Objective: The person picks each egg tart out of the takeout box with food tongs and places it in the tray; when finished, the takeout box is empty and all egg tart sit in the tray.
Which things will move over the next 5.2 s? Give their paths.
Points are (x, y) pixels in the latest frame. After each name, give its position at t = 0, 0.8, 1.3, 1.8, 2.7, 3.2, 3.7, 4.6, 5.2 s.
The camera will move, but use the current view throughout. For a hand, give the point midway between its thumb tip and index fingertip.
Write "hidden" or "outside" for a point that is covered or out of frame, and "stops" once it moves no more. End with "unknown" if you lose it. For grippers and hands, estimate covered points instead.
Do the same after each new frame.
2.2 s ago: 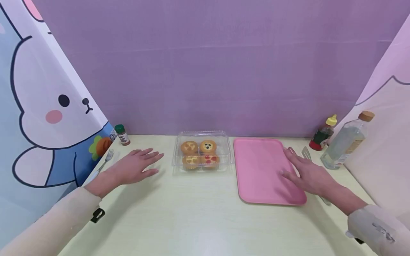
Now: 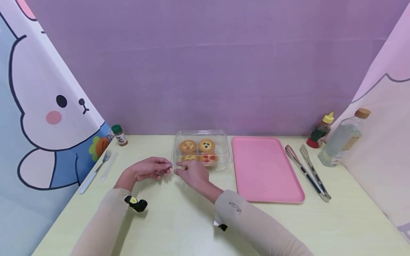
right hand: (173, 168) (173, 166) (175, 165) (173, 165) (173, 164) (173, 162) (171, 151) (173, 135) (173, 127)

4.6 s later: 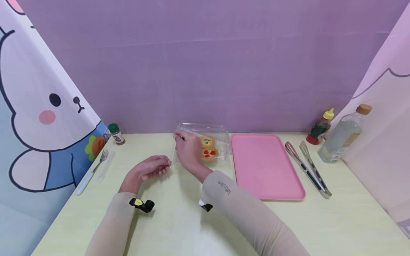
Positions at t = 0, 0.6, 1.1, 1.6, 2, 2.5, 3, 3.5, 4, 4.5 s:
clear plastic hinged takeout box: (204, 144) (205, 142) (205, 139) (203, 133) stops
right hand: (173, 134) (171, 125) (169, 121) (178, 111) (204, 114) (270, 136) (312, 165) (312, 174) stops

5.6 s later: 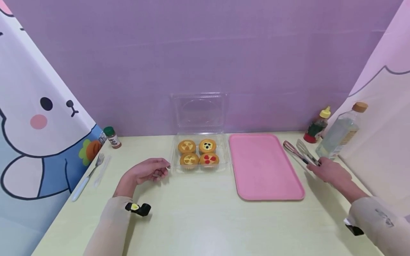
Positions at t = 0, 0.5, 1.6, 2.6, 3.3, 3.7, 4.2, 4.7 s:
metal food tongs: (308, 158) (309, 153) (272, 138) (223, 143) (206, 144) (204, 145) stops
right hand: (313, 169) (314, 163) (275, 144) (228, 146) (210, 148) (208, 148) stops

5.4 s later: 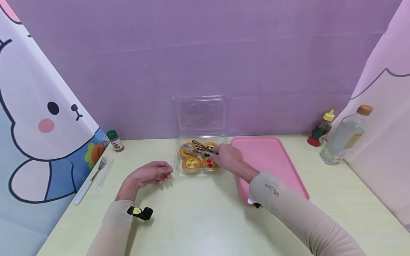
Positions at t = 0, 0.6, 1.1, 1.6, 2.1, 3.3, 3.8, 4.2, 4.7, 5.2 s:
metal food tongs: (204, 150) (205, 149) (206, 149) (205, 148) (205, 148) (208, 145) (218, 141) (234, 138) (258, 139) (269, 143)
egg tart with yellow fruit pieces: (188, 150) (188, 150) (188, 149) (188, 149) (188, 149) (189, 146) (196, 141) (211, 136) (235, 136) (246, 139)
right hand: (210, 158) (210, 154) (210, 153) (210, 154) (209, 153) (213, 151) (223, 147) (240, 144) (265, 146) (276, 152)

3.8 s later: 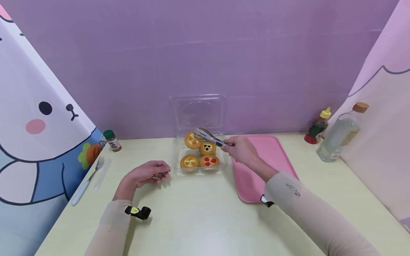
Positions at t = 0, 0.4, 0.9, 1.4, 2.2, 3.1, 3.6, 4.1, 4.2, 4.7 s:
metal food tongs: (215, 140) (231, 137) (255, 137) (266, 141) (264, 147) (264, 147) (266, 148) (266, 142) (264, 140) (246, 142)
egg tart with yellow fruit pieces: (193, 140) (209, 135) (232, 134) (243, 137) (242, 145) stops
right hand: (220, 146) (237, 142) (262, 144) (273, 150) (271, 155) (271, 155) (273, 155) (271, 150) (270, 149) (250, 149)

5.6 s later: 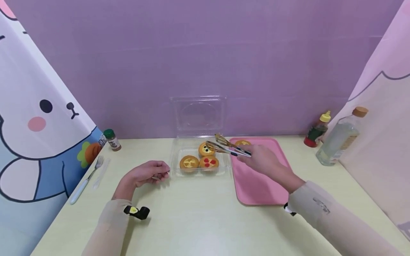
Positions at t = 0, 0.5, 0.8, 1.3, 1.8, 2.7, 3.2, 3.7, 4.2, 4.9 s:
metal food tongs: (230, 147) (227, 148) (225, 147) (224, 149) (222, 150) (221, 150) (222, 149) (222, 149) (222, 147) (224, 144)
right hand: (236, 153) (233, 151) (231, 151) (229, 155) (228, 155) (228, 157) (228, 154) (228, 155) (228, 153) (230, 151)

